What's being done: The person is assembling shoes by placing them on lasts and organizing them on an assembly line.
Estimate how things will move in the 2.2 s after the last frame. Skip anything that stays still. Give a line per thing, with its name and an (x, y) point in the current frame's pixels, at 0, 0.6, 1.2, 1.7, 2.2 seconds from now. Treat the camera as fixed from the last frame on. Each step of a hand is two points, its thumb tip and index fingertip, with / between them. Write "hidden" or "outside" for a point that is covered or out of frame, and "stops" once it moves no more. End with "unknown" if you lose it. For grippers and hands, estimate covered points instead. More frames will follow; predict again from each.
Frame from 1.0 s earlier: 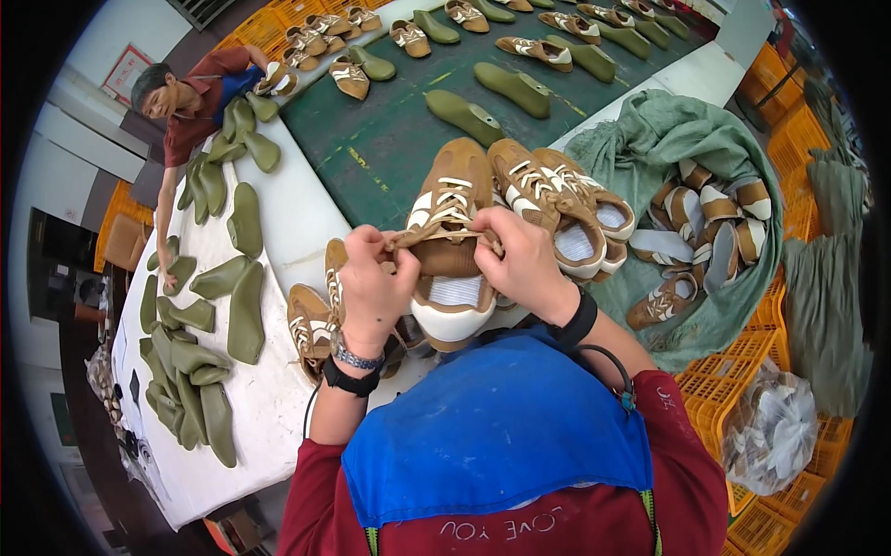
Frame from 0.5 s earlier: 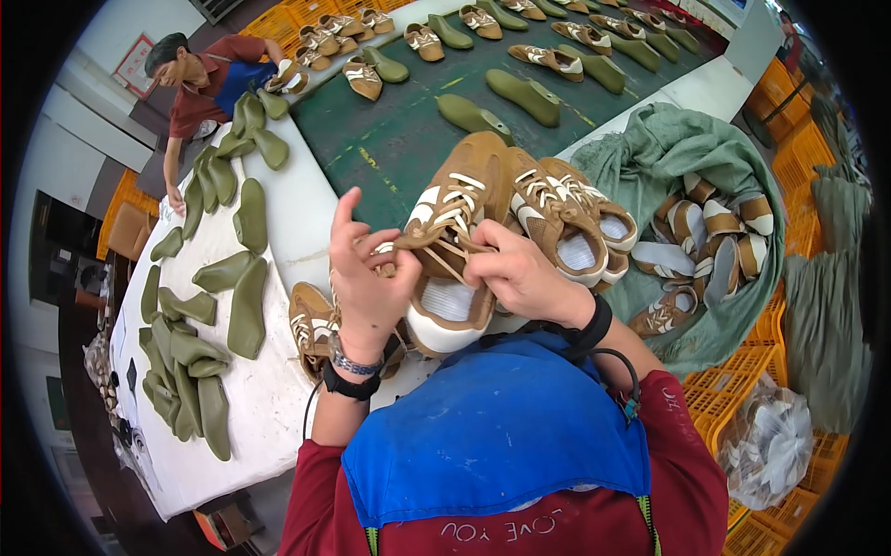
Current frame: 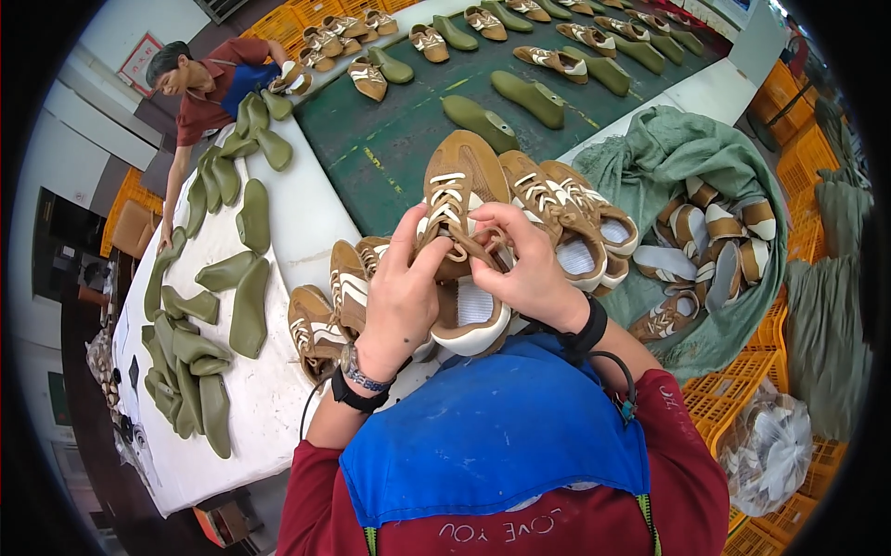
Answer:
brown sneaker upper with white stripes and laces: (465, 239) (456, 205) (420, 152) (501, 69) (480, 84)
left hand: (428, 270)/(446, 246) (437, 268)/(406, 213) (396, 243)/(389, 204) (277, 336)/(272, 324) (291, 329)/(289, 321)
right hand: (477, 261)/(472, 218) (491, 219)/(504, 190) (477, 188)/(468, 163) (526, 95)/(523, 85) (503, 104)/(500, 91)

